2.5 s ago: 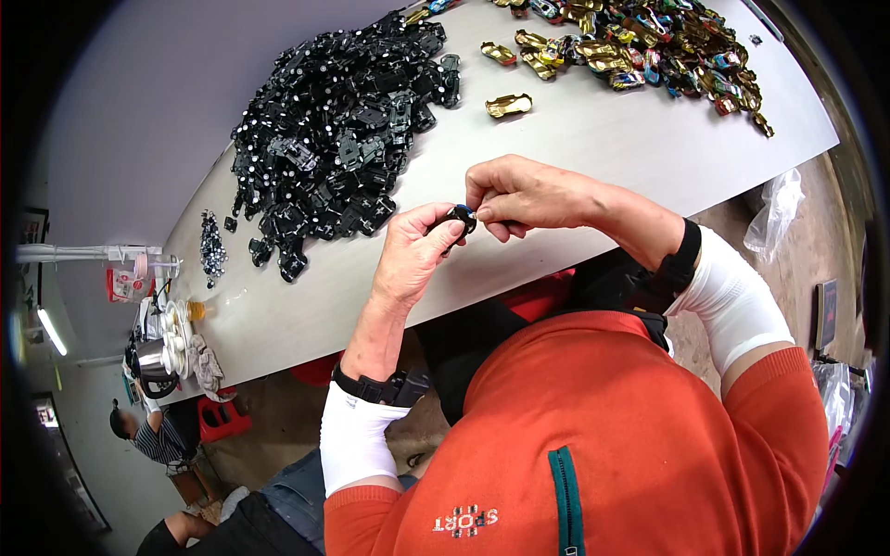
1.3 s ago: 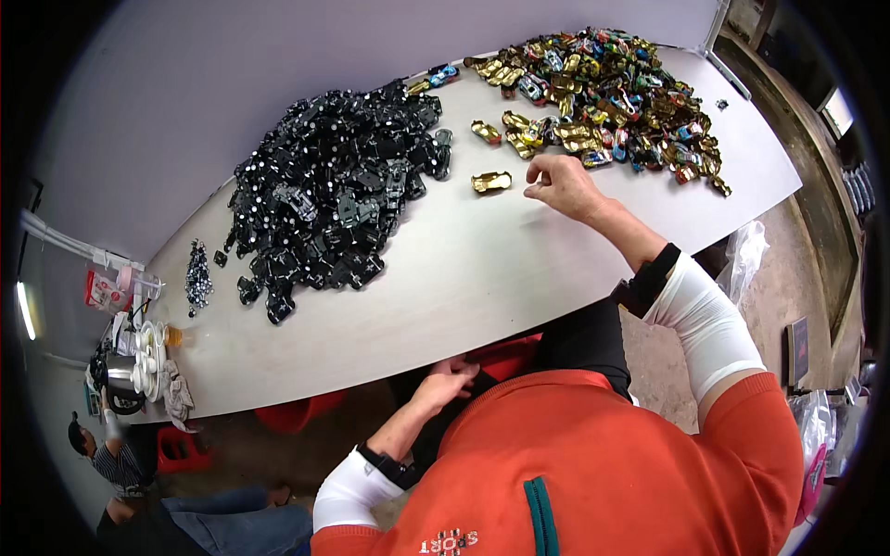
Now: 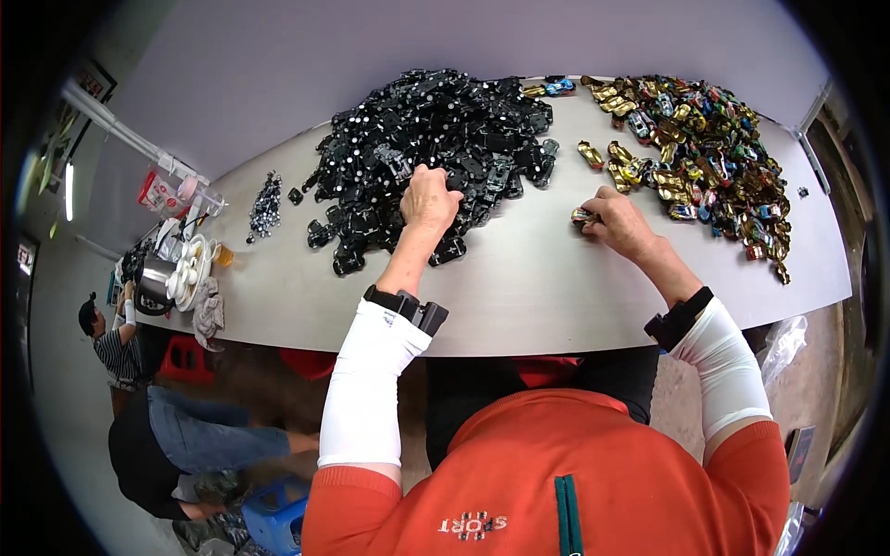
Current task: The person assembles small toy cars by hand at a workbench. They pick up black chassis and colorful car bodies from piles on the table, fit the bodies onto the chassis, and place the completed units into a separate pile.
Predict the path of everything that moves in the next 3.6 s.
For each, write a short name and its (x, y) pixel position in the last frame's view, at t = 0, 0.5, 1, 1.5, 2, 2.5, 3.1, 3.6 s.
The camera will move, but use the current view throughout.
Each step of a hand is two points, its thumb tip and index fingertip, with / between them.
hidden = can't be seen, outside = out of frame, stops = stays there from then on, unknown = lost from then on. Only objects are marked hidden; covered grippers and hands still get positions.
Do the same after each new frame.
gold toy car body: (584, 217) (570, 228) (550, 236) (544, 243) (537, 249) (525, 253) (529, 261) (510, 264)
black toy car chassis: hidden (532, 236) (504, 252) (497, 249) (508, 252) (515, 252) (533, 265) (515, 268)
left hand: (459, 198)/(443, 186) (521, 231)/(541, 235) (491, 246)/(509, 221) (487, 250)/(495, 225) (506, 255)/(507, 228) (520, 270)/(520, 237) (537, 275)/(538, 242) (511, 282)/(521, 244)
right hand: (589, 228)/(584, 213) (572, 229)/(556, 223) (545, 251)/(541, 232) (545, 256)/(542, 242) (536, 258)/(535, 242) (525, 269)/(526, 248) (543, 277)/(534, 244) (528, 284)/(515, 245)

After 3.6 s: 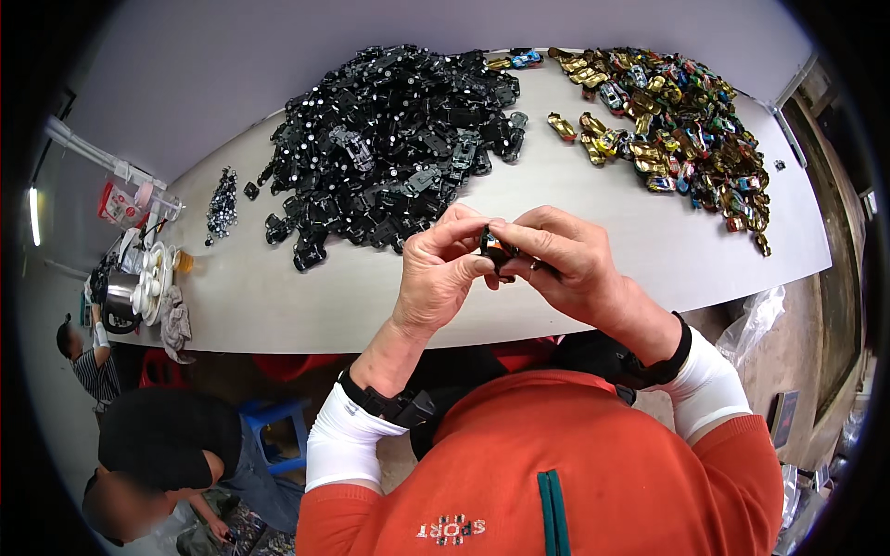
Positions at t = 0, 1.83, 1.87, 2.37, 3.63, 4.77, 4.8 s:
gold toy car body: (494, 247) (489, 231) (489, 229) (492, 221) (500, 255) hidden hidden
black toy car chassis: (495, 250) (486, 236) (486, 233) (491, 224) (498, 257) hidden hidden
small black-handled screwdriver: hidden hidden hidden (533, 257) hidden (596, 256) (597, 253)
left hand: (492, 265)/(500, 223) (484, 228)/(482, 231) (486, 226)/(483, 228) (493, 220)/(487, 218) (508, 261)/(513, 260) (512, 331)/(514, 330) (510, 334)/(512, 330)
right hand: (509, 266)/(495, 225) (518, 240)/(506, 244) (519, 239)/(503, 240) (518, 235)/(505, 243) (522, 260)/(524, 266) (583, 234)/(579, 238) (583, 233)/(579, 235)

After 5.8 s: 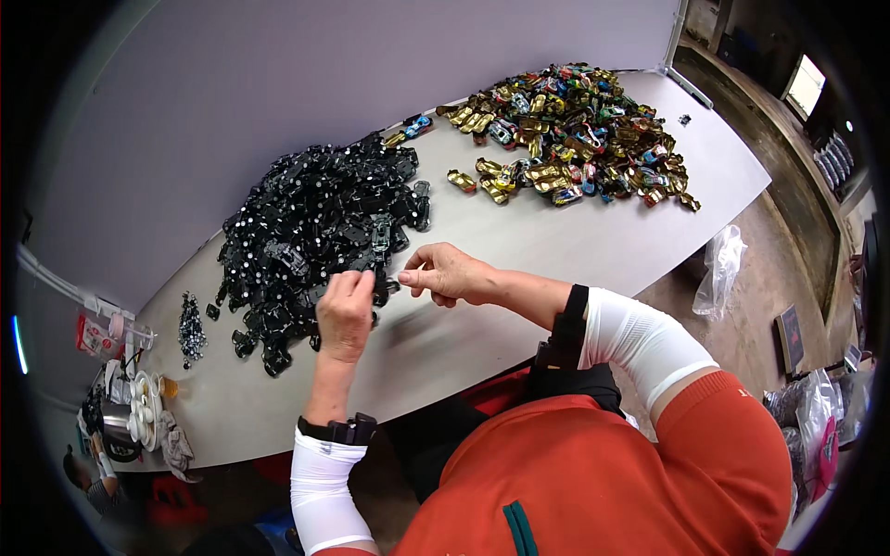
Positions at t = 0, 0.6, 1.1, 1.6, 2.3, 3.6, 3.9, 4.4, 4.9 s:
blue and red toy car body: (462, 181) (451, 176) (464, 235) (467, 241) (472, 241) (414, 289) (414, 294) (399, 311) (394, 312)
black toy car chassis: hidden (385, 285) (405, 308) (415, 316) (416, 325) (394, 309) (398, 310) stops
left hand: (368, 290)/(368, 277) (383, 286)/(382, 275) (393, 302)/(402, 288) (403, 314)/(417, 292) (397, 318)/(425, 300) (375, 310)/(382, 293) (384, 310)/(389, 295) (402, 321)/(399, 298) (410, 316)/(397, 285)
right hand: (404, 284)/(410, 282) (449, 199)/(452, 190) (471, 232)/(472, 226) (480, 235)/(482, 226) (485, 252)/(473, 228) (419, 295)/(414, 284) (422, 305)/(416, 290) (419, 325)/(395, 294) (416, 327)/(388, 301)

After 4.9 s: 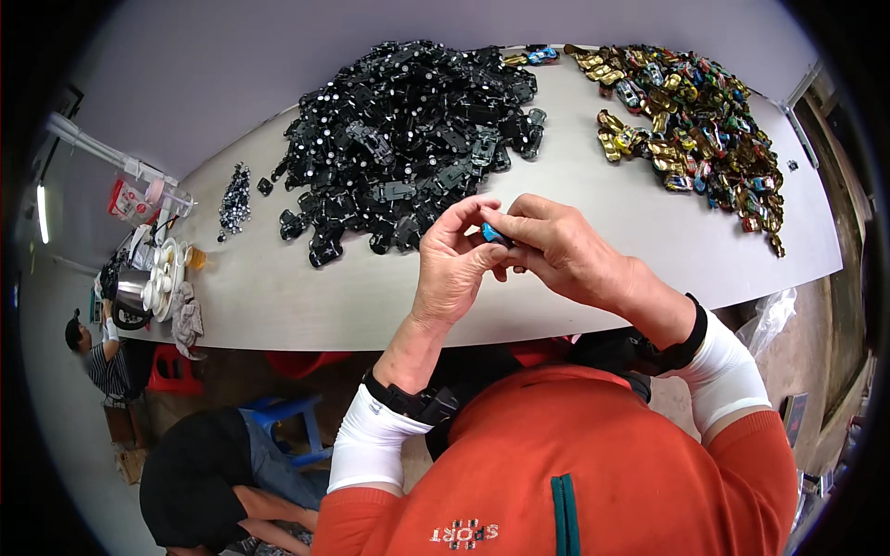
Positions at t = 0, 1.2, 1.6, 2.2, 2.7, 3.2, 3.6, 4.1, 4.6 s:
blue and red toy car body: (494, 235) (489, 227) (494, 231) (497, 227) (493, 223) (487, 225) (493, 257) (502, 261) (503, 257)
black toy car chassis: (496, 239) (489, 230) (494, 233) (497, 230) (493, 226) (487, 228) (491, 258) (499, 262) (500, 258)
small black-handled screwdriver: hidden (545, 260) (544, 259) (543, 255) (530, 243) (527, 252) (540, 257) (544, 268) (552, 250)
left hand: (505, 244)/(498, 206) (484, 222)/(487, 220) (490, 223)/(491, 221) (493, 220)/(499, 219) (492, 215)/(494, 216) (486, 218)/(487, 219) (495, 253)/(502, 247) (505, 260)/(515, 255) (504, 255)/(512, 254)
right hand: (506, 258)/(486, 219) (532, 244)/(517, 245) (532, 245)/(521, 247) (530, 239)/(523, 242) (525, 238)/(522, 241) (519, 244)/(512, 245) (524, 243)/(512, 246) (526, 257)/(520, 261) (538, 228)/(524, 236)

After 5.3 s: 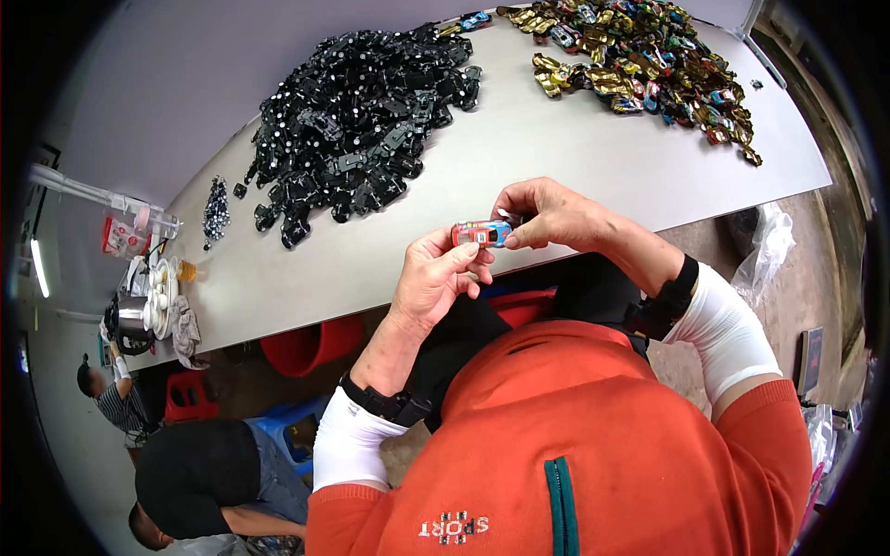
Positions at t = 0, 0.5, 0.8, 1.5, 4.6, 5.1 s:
blue and red toy car body: (481, 235) (499, 291) hidden hidden hidden hidden
black toy car chassis: (481, 239) (499, 295) hidden hidden hidden hidden
left hand: (474, 242)/(482, 237) (495, 298)/(500, 290) (476, 350)/(485, 293) unknown
right hand: (510, 249)/(496, 233) (543, 217)/(530, 209) (572, 185)/(563, 179) (576, 180)/(572, 182) (630, 151)/(617, 132) (620, 145)/(606, 123)

